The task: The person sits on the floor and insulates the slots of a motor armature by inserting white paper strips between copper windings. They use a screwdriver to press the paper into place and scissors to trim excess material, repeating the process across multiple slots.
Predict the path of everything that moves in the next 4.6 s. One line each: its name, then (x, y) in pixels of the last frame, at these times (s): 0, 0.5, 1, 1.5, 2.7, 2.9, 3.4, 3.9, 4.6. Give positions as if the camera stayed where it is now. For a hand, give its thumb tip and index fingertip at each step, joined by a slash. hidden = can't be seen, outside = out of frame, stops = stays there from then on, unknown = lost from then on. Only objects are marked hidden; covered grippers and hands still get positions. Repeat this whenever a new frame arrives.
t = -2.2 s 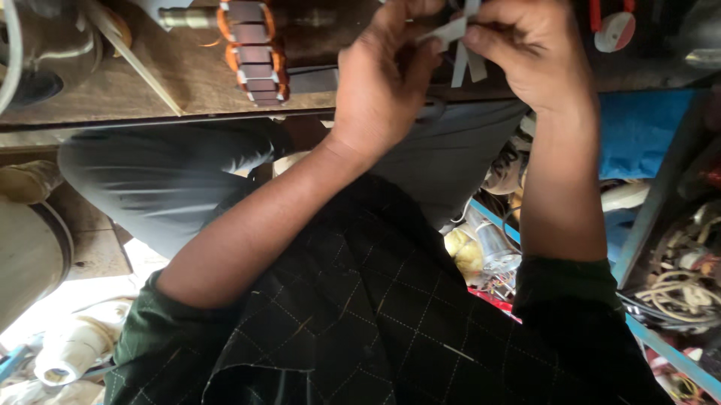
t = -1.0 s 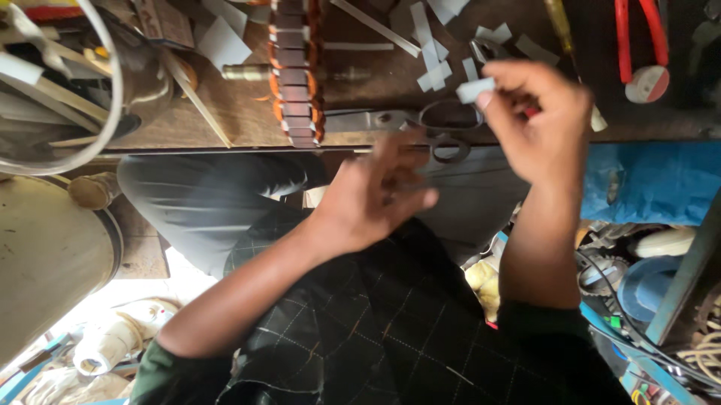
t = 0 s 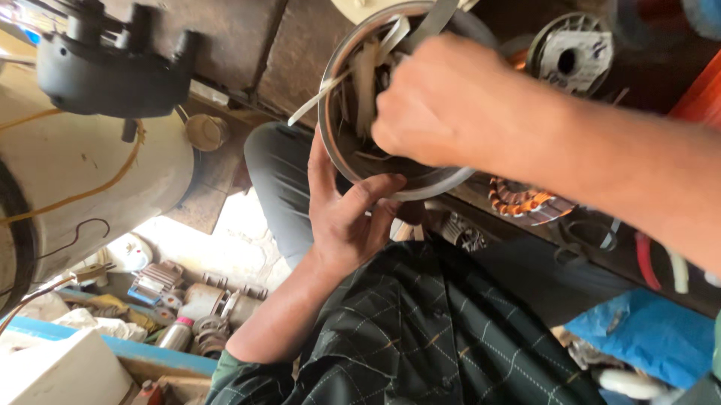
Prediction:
round steel bowl of scraps: (408, 99) (405, 106) (415, 100) (426, 98) (441, 112) (440, 111) (452, 108) (447, 113) (441, 112)
left hand: (390, 193)/(395, 178) (385, 185)/(387, 177) (400, 184)/(393, 169) (396, 179)/(402, 168) (406, 202)/(388, 134) (403, 186)/(409, 180) (415, 201)/(413, 187) (392, 191)/(373, 112) (408, 191)/(378, 108)
right hand: (416, 123)/(428, 124) (424, 93)/(441, 90) (445, 90)/(431, 89) (391, 95)/(413, 69) (411, 130)/(398, 110) (455, 124)/(462, 119) (456, 122)/(453, 117) (440, 135)/(430, 108) (455, 142)/(437, 119)

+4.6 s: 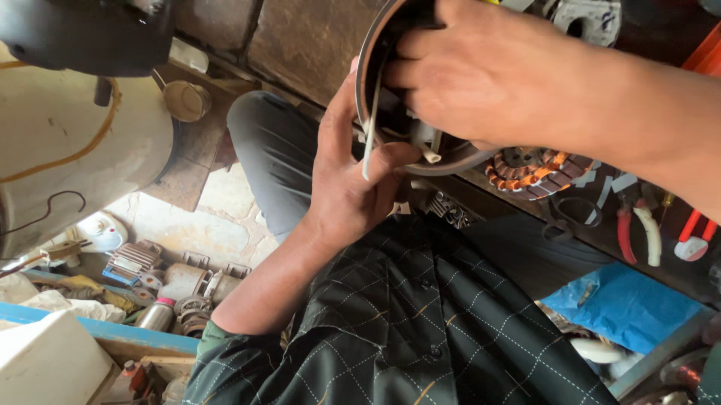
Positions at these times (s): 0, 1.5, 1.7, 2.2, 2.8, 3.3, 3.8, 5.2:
round steel bowl of scraps: (445, 77) (438, 107) stops
copper-wound motor armature: (541, 169) (541, 169) (541, 169) (541, 169) (541, 169) (541, 169) (557, 162) (553, 165)
short white paper strip: hidden (456, 189) (511, 251) (527, 256) (517, 267) (503, 248) (562, 200) (590, 176)
left hand: (410, 157)/(380, 71) (418, 190)/(440, 187) (496, 243)/(500, 251) (532, 268)/(534, 249) (514, 286)/(511, 269) (491, 263)/(491, 248) (539, 213)/(584, 108) (533, 211)/(558, 143)
right hand: (458, 108)/(441, 84) (520, 157)/(516, 132) (500, 275)/(513, 267) (543, 260)/(551, 256) (503, 266)/(536, 250) (513, 247)/(523, 242) (575, 211)/(582, 198) (603, 191)/(610, 176)

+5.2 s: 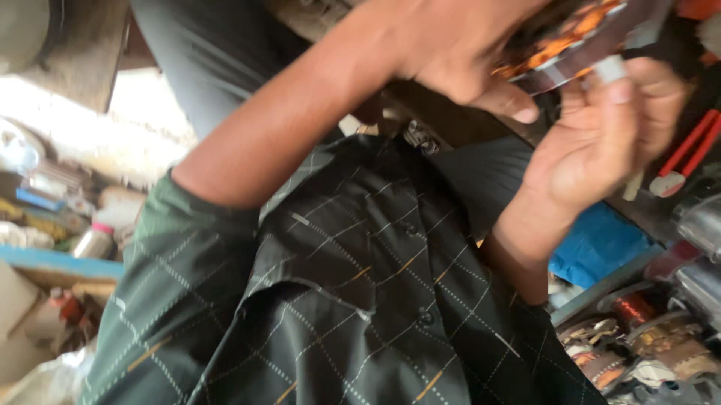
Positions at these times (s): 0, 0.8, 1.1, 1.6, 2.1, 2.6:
copper-wound motor armature: (569, 43) (575, 55) (580, 50) (582, 53) (575, 61) (573, 56)
short white paper strip: (609, 70) (544, 101) (542, 102) (540, 106) (546, 109) (531, 113)
left hand: (528, 114)/(587, 1) (499, 109)/outside (500, 111)/outside (495, 111)/outside (503, 107)/outside (509, 119)/outside
right hand: (622, 92)/(637, 71) (556, 119)/(573, 109) (552, 122)/(571, 112) (545, 124)/(567, 116) (526, 140)/(545, 127) (515, 130)/(532, 130)

